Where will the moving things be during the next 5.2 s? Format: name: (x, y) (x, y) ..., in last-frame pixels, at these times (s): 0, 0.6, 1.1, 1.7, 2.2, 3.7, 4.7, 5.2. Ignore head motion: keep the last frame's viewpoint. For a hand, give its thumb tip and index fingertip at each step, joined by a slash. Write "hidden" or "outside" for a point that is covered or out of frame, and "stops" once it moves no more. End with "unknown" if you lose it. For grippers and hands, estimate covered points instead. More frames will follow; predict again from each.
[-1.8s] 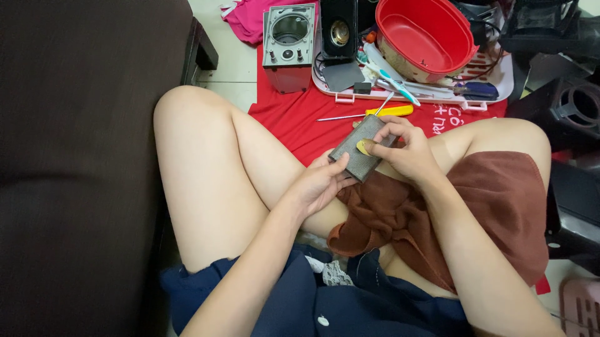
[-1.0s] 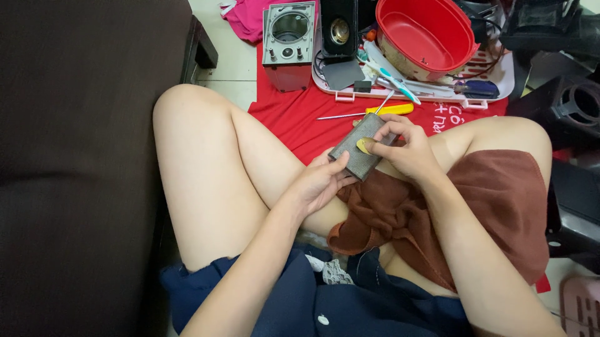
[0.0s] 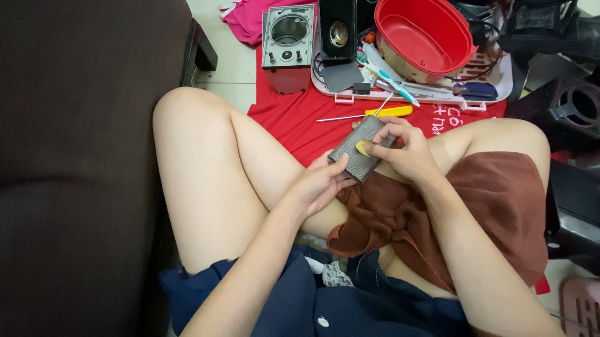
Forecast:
right hand: (364, 148)/(373, 143) (376, 144)/(381, 139) (368, 148)/(373, 142) (372, 146)/(377, 142) (369, 148)/(373, 142) (367, 146)/(374, 141) (364, 149)/(371, 142) (363, 149)/(372, 143)

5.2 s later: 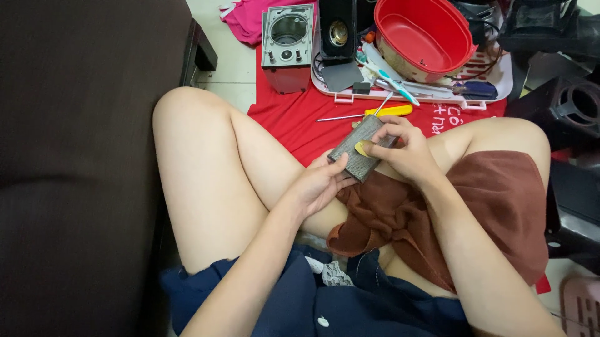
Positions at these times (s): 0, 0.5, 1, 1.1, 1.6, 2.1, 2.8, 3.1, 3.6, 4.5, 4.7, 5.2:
gray rectangular panel: (360, 148) (363, 147) (374, 140) (375, 136) (371, 139) (368, 141) (367, 143) (366, 144) stops
small yellow scrubbing pad: (364, 148) (367, 145) (386, 133) (393, 128) (391, 132) (387, 134) stops
left hand: (346, 152)/(351, 145) (349, 153)/(355, 145) (357, 144)/(356, 142) (353, 120)/(351, 135) (301, 171)/(297, 154) (283, 172)/(281, 155) (280, 167)/(282, 154) (326, 177)/(327, 164) (285, 157)/(291, 147) (282, 170)/(283, 146) (297, 179)/(291, 156) (285, 167)/(286, 153)
right hand: (363, 148)/(371, 142) (368, 146)/(376, 137) (383, 131)/(398, 124) (391, 126)/(403, 119) (390, 130)/(401, 121) (387, 130)/(397, 122) (384, 132)/(393, 124) (386, 133)/(393, 124) (392, 134)/(393, 123) stops

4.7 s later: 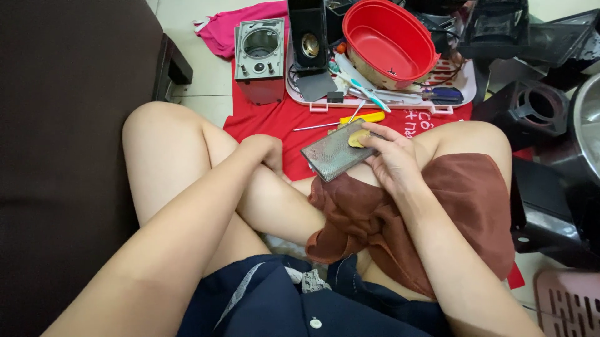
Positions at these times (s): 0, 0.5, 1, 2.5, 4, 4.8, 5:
small yellow scrubbing pad: (359, 139) (360, 140) (362, 141) (344, 144) stops
left hand: (277, 186)/(271, 163) (266, 175)/(267, 160) (270, 177)/(266, 162) (304, 180)/(306, 169) stops
right hand: (362, 139)/(364, 123) (361, 139)/(363, 126) (365, 139)/(362, 128) (344, 143)/(356, 130) stops

